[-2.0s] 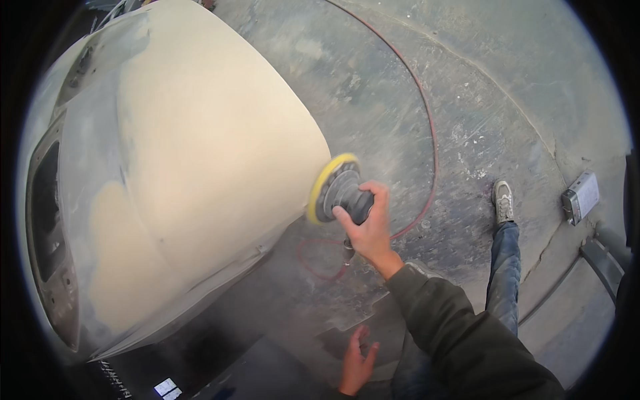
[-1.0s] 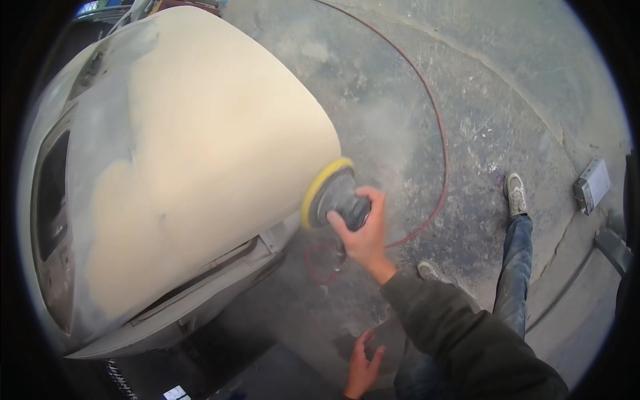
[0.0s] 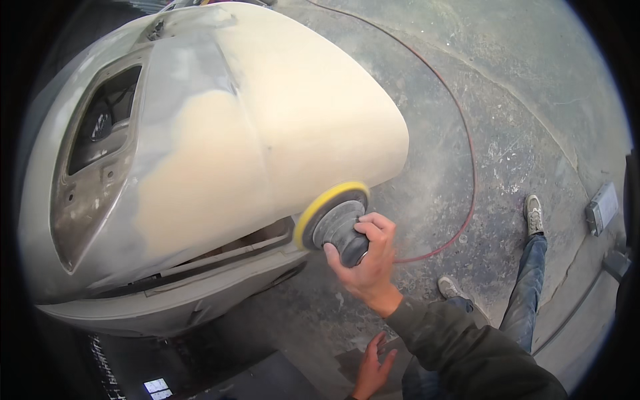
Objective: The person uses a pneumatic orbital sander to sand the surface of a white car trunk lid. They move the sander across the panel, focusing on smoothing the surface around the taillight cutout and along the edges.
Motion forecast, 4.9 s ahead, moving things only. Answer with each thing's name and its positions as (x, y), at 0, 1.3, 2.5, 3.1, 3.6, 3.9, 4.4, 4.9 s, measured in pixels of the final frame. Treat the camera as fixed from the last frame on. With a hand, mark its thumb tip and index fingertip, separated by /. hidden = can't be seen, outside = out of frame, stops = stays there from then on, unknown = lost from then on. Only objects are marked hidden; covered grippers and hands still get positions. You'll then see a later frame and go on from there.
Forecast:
pneumatic orbital sander with yellow pad: (337, 224) (395, 167) (398, 170) (385, 167) (376, 149) (356, 162) (336, 154) (299, 119)
red air hose: (402, 261) (402, 261) (402, 261) (411, 257) (415, 285) (414, 275) (439, 276) (448, 217)
left hand: (392, 350)/(380, 333) (418, 345)/(405, 327) (450, 341)/(435, 322) (453, 269)/(430, 258) (440, 261)/(444, 278) (437, 265)/(443, 272) (450, 267)/(457, 286) (467, 230)/(475, 246)
right hand: (330, 241)/(360, 218) (396, 177)/(416, 158) (403, 178)/(419, 157) (391, 171)/(408, 144) (379, 158)/(394, 128) (358, 181)/(373, 143) (345, 164)/(353, 123) (309, 119)/(312, 86)

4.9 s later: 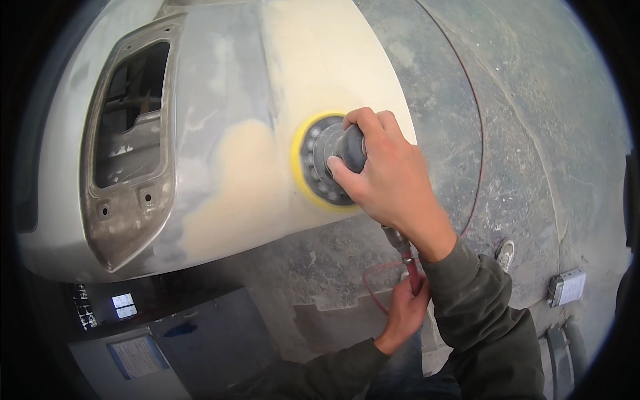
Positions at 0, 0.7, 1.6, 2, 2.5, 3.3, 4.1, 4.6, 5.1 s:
pneumatic orbital sander with yellow pad: (333, 158) (340, 180) (377, 159) (360, 174) (316, 78) (307, 12) (332, 72) (315, 24) (317, 14)
red air hose: (414, 280) (363, 284) (411, 281) (434, 282) (433, 201) (409, 103) (444, 203) (443, 102) (436, 79)
left hand: (430, 276)/(431, 289) (393, 283)/(385, 265) (424, 281)/(422, 288) (446, 276)/(444, 283) (443, 189)/(443, 200) (429, 108)/(429, 125) (481, 165)/(467, 170) (470, 102)/(449, 112) (464, 82)/(447, 93)
right hand: (342, 161)/(355, 128) (336, 208)/(356, 175) (370, 182)/(387, 148) (365, 194)/(376, 156) (325, 93)/(329, 62) (313, 16)/(322, 2) (341, 84)/(337, 59) (321, 28)/(323, 10) (322, 21)/(320, 3)

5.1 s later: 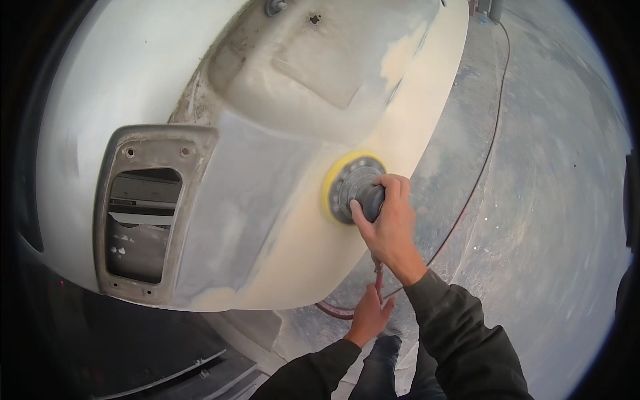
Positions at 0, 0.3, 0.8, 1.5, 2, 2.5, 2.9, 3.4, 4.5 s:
pneumatic orbital sander with yellow pad: (357, 189) (358, 176) (335, 192) (313, 220) (305, 234) (302, 250) (292, 260) (293, 269) (278, 291)
red air hose: (379, 283) (377, 278) (367, 286) (357, 300) (350, 307) (344, 315) (312, 337) (305, 340) (298, 347)
left hand: (393, 298)/(379, 288) (392, 290)/(375, 276) (386, 299)/(369, 284) (376, 311)/(358, 301) (366, 318)/(351, 307) (359, 325)/(345, 313) (353, 329)/(339, 317) (347, 334)/(334, 320) (336, 345)/(331, 329)
right hand: (351, 203)/(373, 179) (351, 191)/(374, 167) (335, 209)/(356, 183) (318, 235)/(337, 211) (308, 249)/(325, 227) (298, 266)/(313, 247) (292, 274)/(306, 256) (288, 283)/(303, 267) (273, 308)/(281, 296)

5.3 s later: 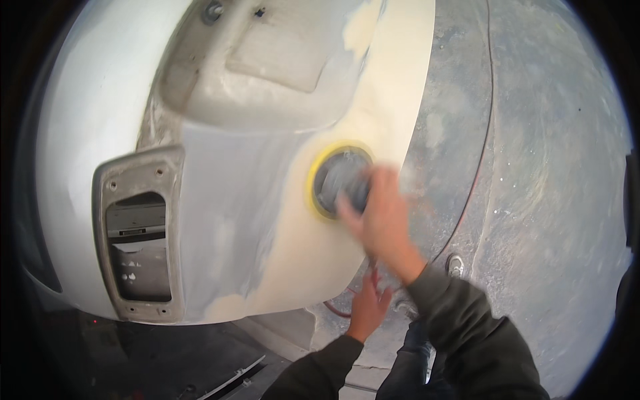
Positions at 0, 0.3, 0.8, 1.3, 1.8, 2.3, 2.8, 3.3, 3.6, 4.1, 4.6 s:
pneumatic orbital sander with yellow pad: (342, 183) (334, 191) (314, 272) (296, 265) (285, 302) (281, 311) (285, 269) (315, 268) (281, 294) (281, 296) (281, 306)
red air hose: (374, 280) (371, 292) (341, 333) (337, 331) (323, 345) (304, 352) (317, 320) (323, 345) (313, 348) (310, 349) (306, 348)
left hand: (391, 289)/(377, 274) (390, 294)/(372, 283) (358, 340)/(347, 329) (350, 342)/(340, 332) (335, 352)/(326, 340) (336, 353)/(328, 340) (326, 335)/(318, 319) (326, 355)/(323, 346) (320, 362)/(317, 356) (319, 361)/(314, 355) (316, 361)/(310, 352)
right hand: (342, 201)/(363, 176) (334, 210)/(352, 185) (316, 283)/(333, 267) (298, 277)/(316, 261) (282, 312)/(294, 301) (283, 322)/(292, 312) (291, 281)/(301, 276) (314, 276)/(332, 265) (286, 304)/(302, 290) (285, 304)/(301, 292) (280, 314)/(296, 306)

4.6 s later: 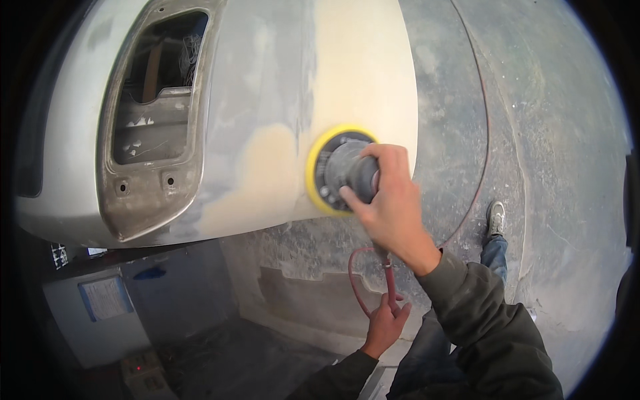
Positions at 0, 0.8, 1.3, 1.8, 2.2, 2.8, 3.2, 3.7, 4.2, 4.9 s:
pneumatic orbital sander with yellow pad: (345, 171) (345, 194) (349, 199) (338, 212) (328, 217) (319, 223) (295, 230) (307, 199) (375, 214) (360, 159)
red air hose: (391, 293) (374, 299) (342, 284) (320, 282) (308, 278) (297, 260) (350, 255) (350, 289) (363, 297) (396, 281)
left hand: (409, 304)/(398, 298) (391, 307)/(379, 300) (355, 298)/(343, 280) (333, 292)/(324, 280) (321, 286)/(312, 276) (307, 261)/(296, 249) (316, 279)/(309, 264) (364, 302)/(356, 288) (398, 304)/(394, 301) (438, 265)/(430, 249)
right hand: (347, 192)/(365, 155) (345, 216)/(364, 188) (340, 217)/(366, 201) (329, 225)/(356, 214) (317, 230)/(345, 224) (303, 234)/(332, 236) (290, 246)/(314, 238) (311, 217)/(337, 187) (370, 238)/(394, 212) (362, 191)/(370, 153)

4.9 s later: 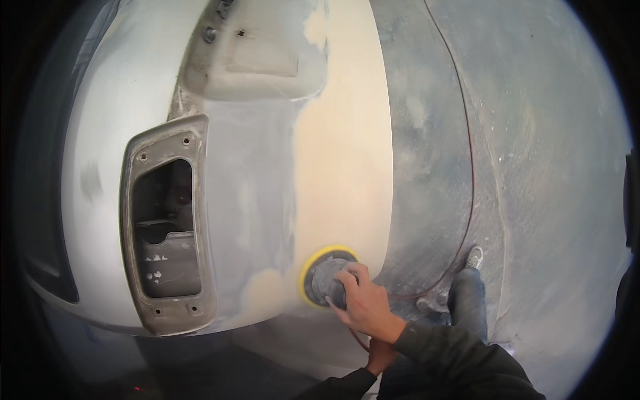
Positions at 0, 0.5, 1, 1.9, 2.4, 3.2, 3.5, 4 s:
pneumatic orbital sander with yellow pad: (330, 278) (326, 145) (335, 106) (328, 218) (324, 194) (320, 283) (341, 274) (344, 258)
red air hose: (364, 346) (410, 237) (403, 206) (408, 288) (420, 266) (387, 356) (386, 359) (395, 323)
left hand: (400, 334)/(395, 321) (424, 227)/(406, 231) (419, 199)/(401, 200) (426, 288)/(414, 291) (437, 260)/(422, 262) (408, 318)/(400, 318) (406, 323)/(396, 321) (408, 316)/(398, 316)
right hand: (331, 301)/(338, 276) (336, 171)/(339, 137) (340, 119)/(352, 94) (340, 248)/(335, 218) (336, 213)/(334, 181) (335, 297)/(327, 274) (346, 295)/(347, 272) (347, 276)/(355, 251)

